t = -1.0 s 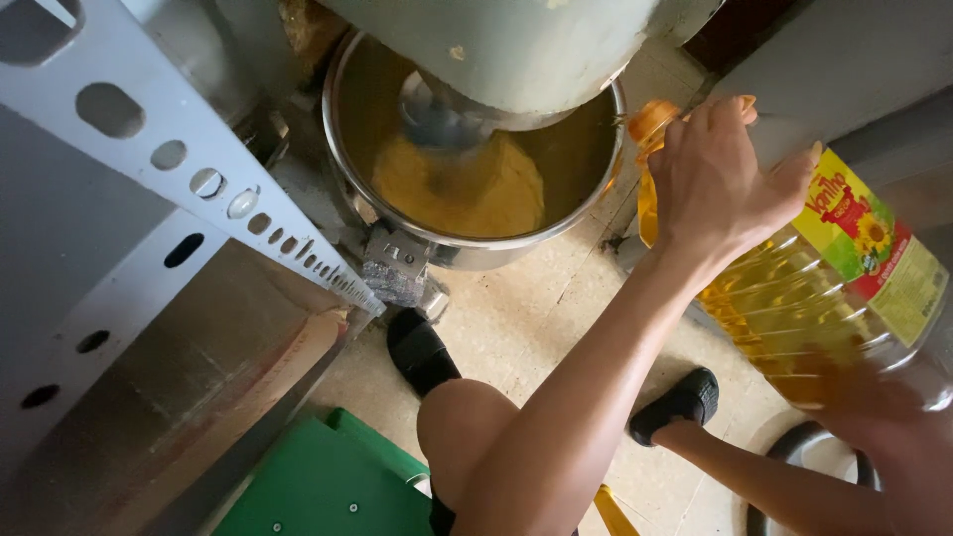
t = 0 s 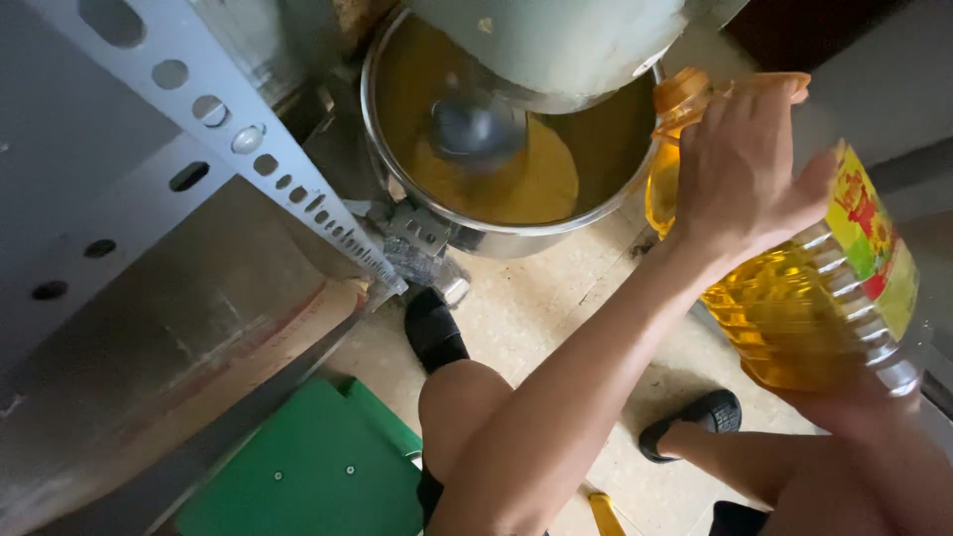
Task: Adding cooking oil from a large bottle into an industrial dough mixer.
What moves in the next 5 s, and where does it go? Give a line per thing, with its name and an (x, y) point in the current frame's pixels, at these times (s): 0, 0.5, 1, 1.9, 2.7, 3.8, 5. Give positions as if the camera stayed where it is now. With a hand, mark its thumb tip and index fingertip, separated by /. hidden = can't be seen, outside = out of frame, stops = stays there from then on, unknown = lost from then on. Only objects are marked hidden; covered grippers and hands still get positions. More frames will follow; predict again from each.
large plastic bottle of cooking oil: (783, 261) (776, 257) (772, 256) (769, 243) stops
left hand: (830, 151)/(797, 77) (826, 144)/(789, 73) (819, 146)/(787, 75) (810, 133)/(779, 82) (817, 122)/(782, 75) (833, 117)/(784, 72) (847, 126)/(782, 90)
right hand: (894, 288)/(837, 270) (836, 286)/(778, 263) (842, 285)/(778, 264) (823, 280)/(767, 261) (819, 283)/(771, 259) (811, 283)/(763, 266) (733, 380)/(747, 319)

